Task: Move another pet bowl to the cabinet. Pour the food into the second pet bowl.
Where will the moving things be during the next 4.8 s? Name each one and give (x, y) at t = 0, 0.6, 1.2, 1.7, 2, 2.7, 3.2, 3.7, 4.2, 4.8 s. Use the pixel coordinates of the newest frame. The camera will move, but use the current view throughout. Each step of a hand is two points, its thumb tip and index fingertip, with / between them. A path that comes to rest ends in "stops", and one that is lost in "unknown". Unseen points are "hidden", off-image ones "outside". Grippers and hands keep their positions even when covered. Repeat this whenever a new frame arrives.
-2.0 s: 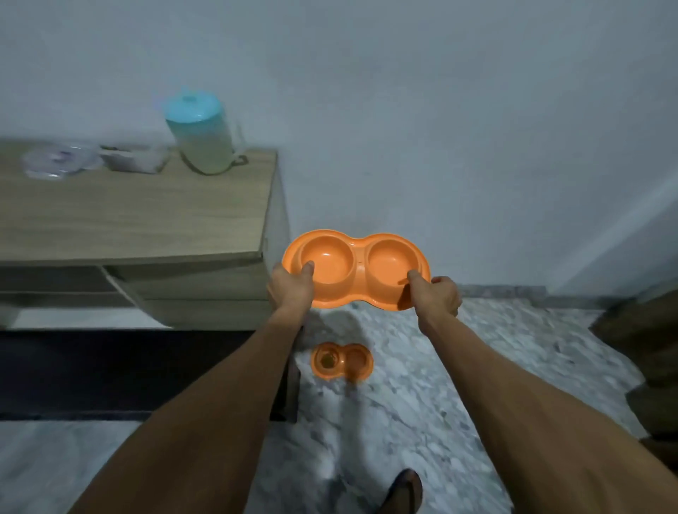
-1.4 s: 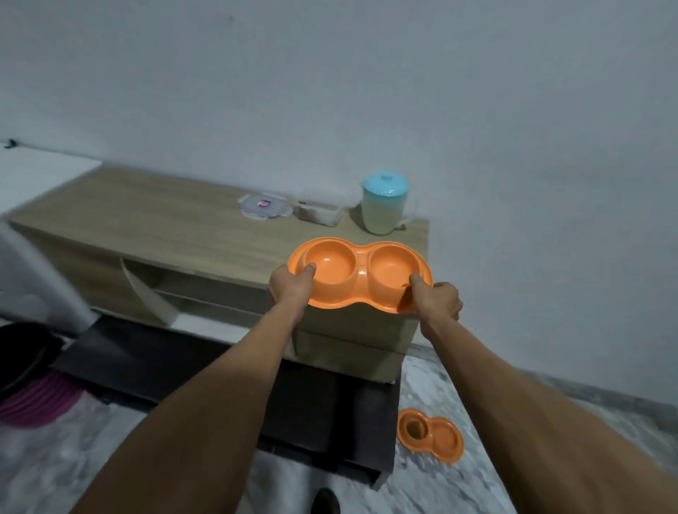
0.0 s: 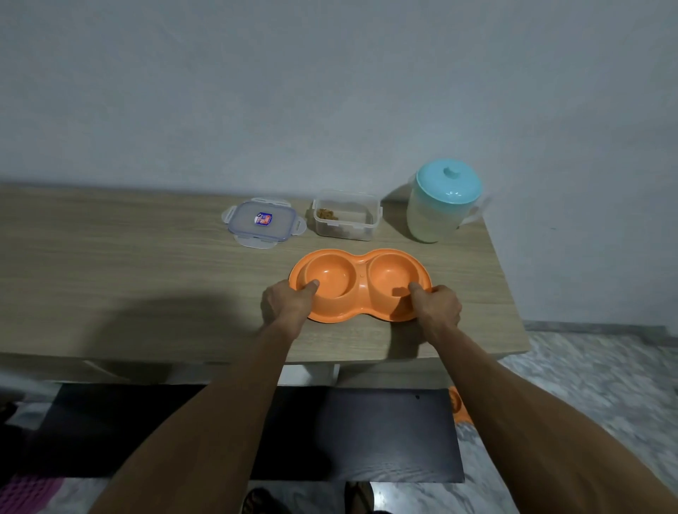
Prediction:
clear plastic food container: (345, 217) (346, 218) (350, 199) (353, 236) (343, 250) (330, 266) (329, 263) (341, 243) (345, 216) (347, 222)
left hand: (319, 278)/(310, 294) (317, 279)/(292, 283) (336, 289)/(288, 270) (332, 321)/(297, 278) (329, 320)/(297, 277) (329, 320)/(296, 277) (331, 320)/(295, 275) (330, 321)/(298, 280) (333, 319)/(303, 282) (332, 317)/(301, 286)
right hand: (413, 282)/(425, 294) (375, 209)/(386, 222) (373, 203)/(374, 211) (373, 245)/(387, 249) (359, 271)/(371, 268) (350, 298)/(357, 288) (353, 296)/(358, 285) (357, 266)/(371, 251) (370, 207)/(375, 211) (371, 218)/(370, 224)

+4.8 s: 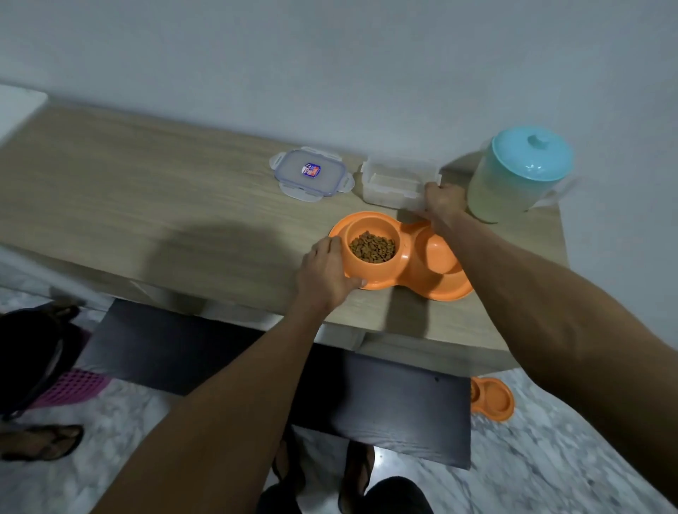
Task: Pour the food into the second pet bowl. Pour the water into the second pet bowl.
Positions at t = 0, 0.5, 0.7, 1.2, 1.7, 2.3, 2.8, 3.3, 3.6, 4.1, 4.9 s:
water pitcher with blue lid: (518, 173) (518, 173) (518, 173) (518, 173) (521, 173) (532, 188) (536, 213) (528, 223) stops
left hand: (367, 283)/(340, 245) (388, 273)/(353, 220) (429, 281)/(401, 227) (453, 287)/(415, 231) (444, 286)/(410, 239) (447, 281)/(412, 230) stops
right hand: (427, 185)/(424, 191) (468, 209)/(468, 214) (523, 231)/(519, 234) (599, 178)/(576, 189) (570, 155)/(554, 174) (582, 179)/(588, 192) (594, 184)/(616, 203) (579, 189)/(600, 208) (578, 187)/(596, 208) stops

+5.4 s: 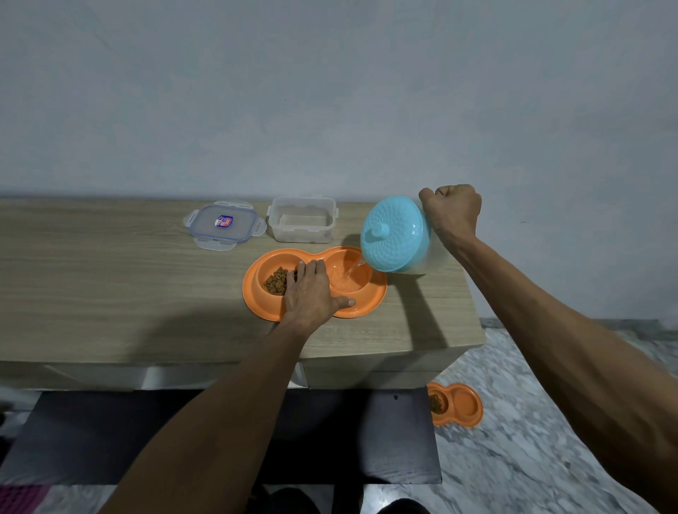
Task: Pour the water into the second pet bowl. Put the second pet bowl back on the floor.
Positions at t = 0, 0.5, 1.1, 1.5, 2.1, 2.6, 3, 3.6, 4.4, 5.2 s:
orange double pet bowl: (315, 283) (315, 283) (315, 283) (315, 283) (315, 283) (315, 283) (315, 283) (317, 283) (506, 343) (657, 373)
water pitcher with blue lid: (402, 235) (402, 236) (402, 232) (405, 223) (381, 199) stops
left hand: (355, 299)/(320, 258) (354, 298)/(320, 258) (354, 298)/(319, 258) (354, 298)/(319, 258) (354, 299)/(320, 258) (354, 298)/(319, 259) (326, 274)/(290, 249) (270, 276)/(257, 290) (459, 322)/(428, 321) (630, 356)/(586, 356)
right hand: (430, 198)/(444, 211) (429, 198)/(441, 213) (432, 198)/(446, 208) (437, 201)/(454, 209) (414, 187)/(415, 193) (418, 182)/(413, 193) (428, 227)/(416, 238) (364, 275)/(379, 286) (596, 375)/(610, 390) outside

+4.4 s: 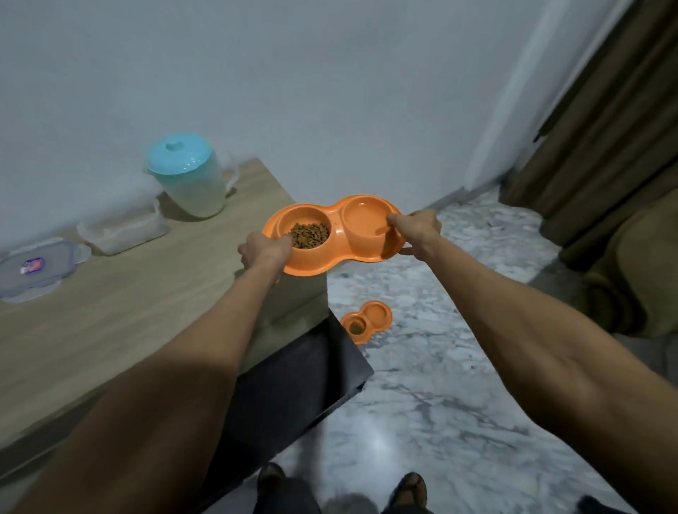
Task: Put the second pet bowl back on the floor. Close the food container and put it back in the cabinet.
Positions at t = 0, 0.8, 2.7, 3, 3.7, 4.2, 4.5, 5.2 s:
orange double pet bowl: (335, 233) (452, 204) hidden (418, 294) stops
left hand: (290, 233)/(274, 247) (419, 205)/(401, 221) unknown
right hand: (386, 219)/(401, 225) (491, 194)/(499, 196) unknown

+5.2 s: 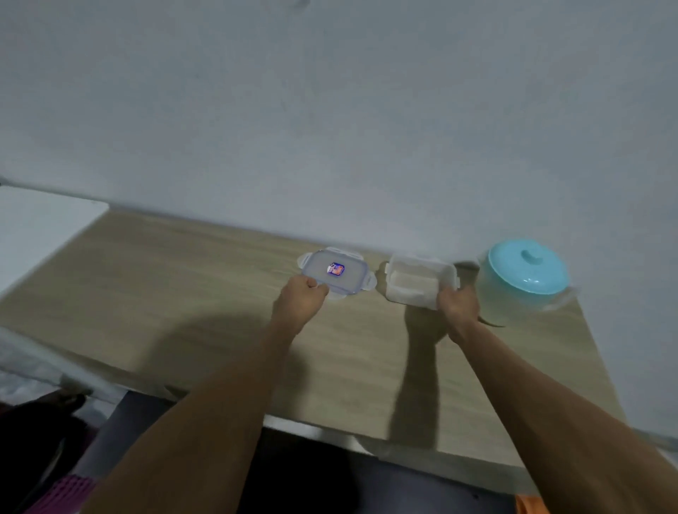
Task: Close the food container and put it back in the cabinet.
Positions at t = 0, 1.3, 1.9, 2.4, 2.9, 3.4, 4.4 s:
clear clip lid with blue rim and label: (336, 271) (352, 232) (414, 271) stops
left hand: (324, 289)/(316, 301) (323, 217)/(324, 220) (389, 251)/(390, 252) (399, 256)/(378, 243) (393, 272)/(375, 255) (395, 271)/(380, 263) (390, 268)/(379, 275)
right hand: (444, 284)/(456, 291) (445, 286)/(447, 289) (455, 295)/(447, 285) (446, 297)/(460, 291) (399, 308)/(412, 244) (405, 305)/(409, 248) (438, 276)/(443, 287)

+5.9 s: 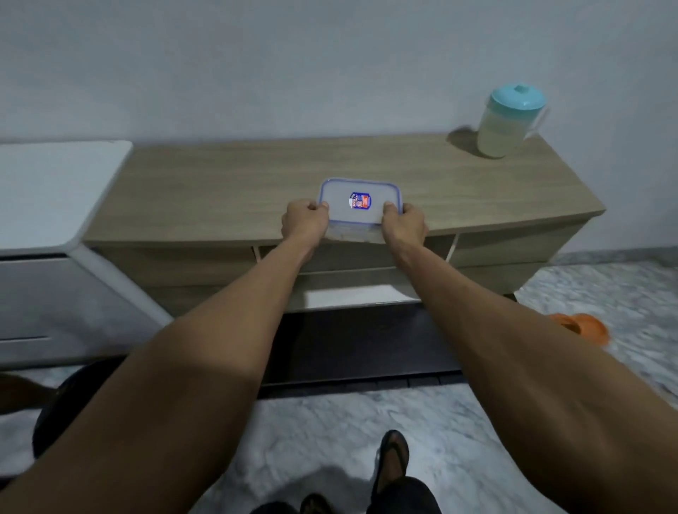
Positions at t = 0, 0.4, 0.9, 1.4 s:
clear plastic food container: (359, 212) (325, 277) (310, 264) (304, 256)
clear clip lid with blue rim and label: (360, 201) (325, 269) (309, 256) (303, 249)
left hand: (323, 201)/(323, 220) (294, 275)/(298, 280) (290, 265)/(285, 263) (287, 265)/(274, 258)
right hand: (393, 201)/(391, 211) (352, 269)/(349, 273) (330, 257)/(338, 256) (322, 254)/(325, 250)

